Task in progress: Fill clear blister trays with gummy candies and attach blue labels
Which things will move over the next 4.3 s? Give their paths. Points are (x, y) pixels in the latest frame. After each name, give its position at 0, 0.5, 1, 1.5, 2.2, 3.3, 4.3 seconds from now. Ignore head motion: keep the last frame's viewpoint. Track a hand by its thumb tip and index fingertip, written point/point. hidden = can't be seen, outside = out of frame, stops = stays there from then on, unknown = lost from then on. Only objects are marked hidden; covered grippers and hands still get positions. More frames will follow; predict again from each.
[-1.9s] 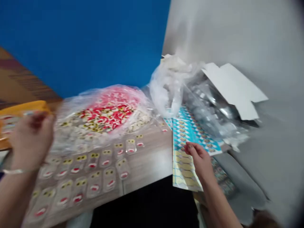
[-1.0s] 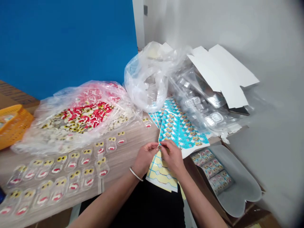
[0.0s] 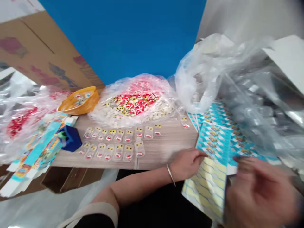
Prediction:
clear blister tray with gummy face: (140, 149) (140, 149) (140, 149) (148, 153) (150, 153) (153, 154) (153, 155)
blue printed label: (171, 145) (133, 143) (117, 140) (142, 141) (154, 159) (153, 153) (153, 153)
left hand: (200, 157)/(207, 161) (132, 146)/(132, 148) (118, 144)/(117, 146) (142, 148)/(141, 149) (151, 161)/(148, 163) (149, 152)/(148, 148) (149, 151)/(147, 150)

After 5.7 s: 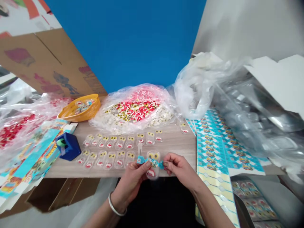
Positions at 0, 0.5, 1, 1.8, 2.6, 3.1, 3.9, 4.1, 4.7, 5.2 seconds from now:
sheet of blue labels with yellow backing: (213, 172) (213, 172) (213, 172) (213, 172) hidden hidden (207, 170) (208, 173) (208, 168) (202, 169)
clear blister tray with gummy face: (152, 165) (165, 168) (161, 154) (164, 156) (72, 110) (80, 107) hidden hidden hidden hidden
blue printed label: (152, 163) (165, 163) (159, 152) (164, 157) (71, 110) (78, 107) hidden hidden hidden hidden
left hand: (152, 164)/(151, 169) (167, 165)/(168, 168) (161, 153)/(160, 154) (164, 153)/(162, 154) (85, 110)/(82, 109) (87, 108)/(80, 104) (198, 163)/(195, 155) (198, 162)/(197, 155) unknown
right hand: (163, 163)/(166, 168) (171, 166)/(169, 165) (170, 153)/(167, 154) (166, 157)/(166, 159) unknown

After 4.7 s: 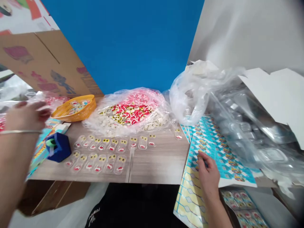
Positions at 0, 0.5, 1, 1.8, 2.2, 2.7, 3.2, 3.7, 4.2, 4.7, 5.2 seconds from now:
sheet of blue labels with yellow backing: (199, 177) (194, 178) (194, 179) (195, 175) (195, 174) (191, 168) stops
clear blister tray with gummy face: (152, 141) (152, 141) (152, 141) (152, 141) (152, 141) (152, 141) (151, 140) (153, 158) (153, 158) (153, 159) (151, 163)
blue printed label: hidden hidden (197, 164) (198, 159) (241, 167) (156, 153) (127, 140) (149, 156) (153, 164) (153, 159) (151, 163)
right hand: (200, 159)/(198, 154) (205, 156)/(204, 151) (192, 165)/(190, 161) (202, 159)/(198, 160) (246, 168)/(247, 170) (154, 167)/(147, 161) (154, 139)/(153, 136) (167, 153)/(164, 151) (158, 163)/(159, 161) (159, 158)/(159, 154) (157, 163)/(157, 159)

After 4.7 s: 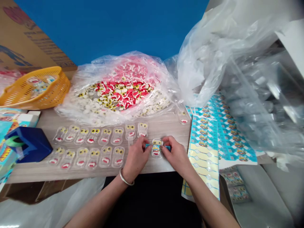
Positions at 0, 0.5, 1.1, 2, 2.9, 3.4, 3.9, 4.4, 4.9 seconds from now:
sheet of blue labels with yellow backing: (203, 157) (203, 157) (203, 157) (203, 157) (203, 157) (203, 157) (203, 157) (205, 164) (208, 162)
clear blister tray with gummy face: (156, 148) (154, 152) (139, 173) (163, 190) (166, 167) (156, 164) hidden hidden hidden
blue printed label: (156, 148) (154, 152) (138, 174) (162, 186) (164, 166) (155, 164) hidden hidden hidden
left hand: (150, 146)/(148, 144) (150, 150)/(147, 147) (139, 175)/(141, 177) (165, 191)/(162, 192) (155, 162)/(153, 160) (152, 162)/(154, 164) outside (191, 152)/(191, 144) (199, 150)/(196, 146)
right hand: (163, 147)/(162, 142) (161, 151)/(160, 147) (145, 169)/(144, 163) (169, 195)/(159, 184) (171, 167)/(168, 167) (157, 164)/(156, 164) (176, 151)/(174, 147) (218, 150)/(214, 146) (199, 146)/(195, 143)

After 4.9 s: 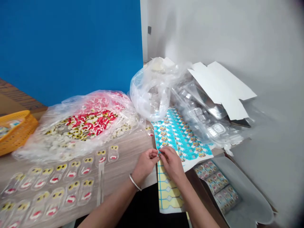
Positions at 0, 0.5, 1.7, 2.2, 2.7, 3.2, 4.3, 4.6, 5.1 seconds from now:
sheet of blue labels with yellow backing: (168, 166) (169, 170) (166, 164) (167, 160) stops
clear blister tray with gummy face: (113, 153) (113, 153) (113, 153) (113, 153) (109, 153) (107, 171) (117, 170) (116, 178) (104, 201)
blue printed label: (165, 150) (165, 149) (188, 141) (110, 154) (70, 163) (105, 166) (119, 169) (118, 177) (106, 202)
left hand: (162, 157)/(161, 155) (162, 157)/(160, 154) (167, 155)/(171, 151) (102, 164)/(104, 165) (60, 172)/(63, 173) (95, 171)/(96, 177) (113, 169)/(110, 169) (112, 177)/(106, 179) (103, 206)/(106, 208)
right hand: (161, 154)/(158, 152) (163, 150)/(161, 153) (191, 144)/(191, 143) (112, 175)/(103, 171) (113, 153)/(111, 147) (124, 159)/(122, 154) (124, 166)/(124, 159) (125, 174)/(124, 170) (115, 193)/(114, 191)

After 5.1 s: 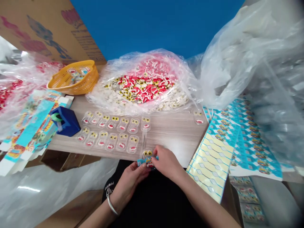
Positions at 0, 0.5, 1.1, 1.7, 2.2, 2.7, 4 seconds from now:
clear blister tray with gummy face: (148, 159) (157, 156) (174, 145) (191, 167) (183, 146) (190, 151) hidden
blue printed label: (148, 160) (157, 155) (175, 145) (187, 162) (181, 145) (186, 148) hidden
left hand: (148, 163)/(147, 164) (156, 155)/(155, 157) (176, 144)/(170, 146) (191, 166)/(186, 162) (187, 149)/(179, 145) (180, 143)/(176, 143) unknown
right hand: (155, 157)/(154, 155) (161, 154)/(162, 157) (187, 151)/(184, 149) (194, 167)/(182, 160) (193, 148)/(186, 145) (192, 149)/(186, 148) (230, 147)/(226, 144)

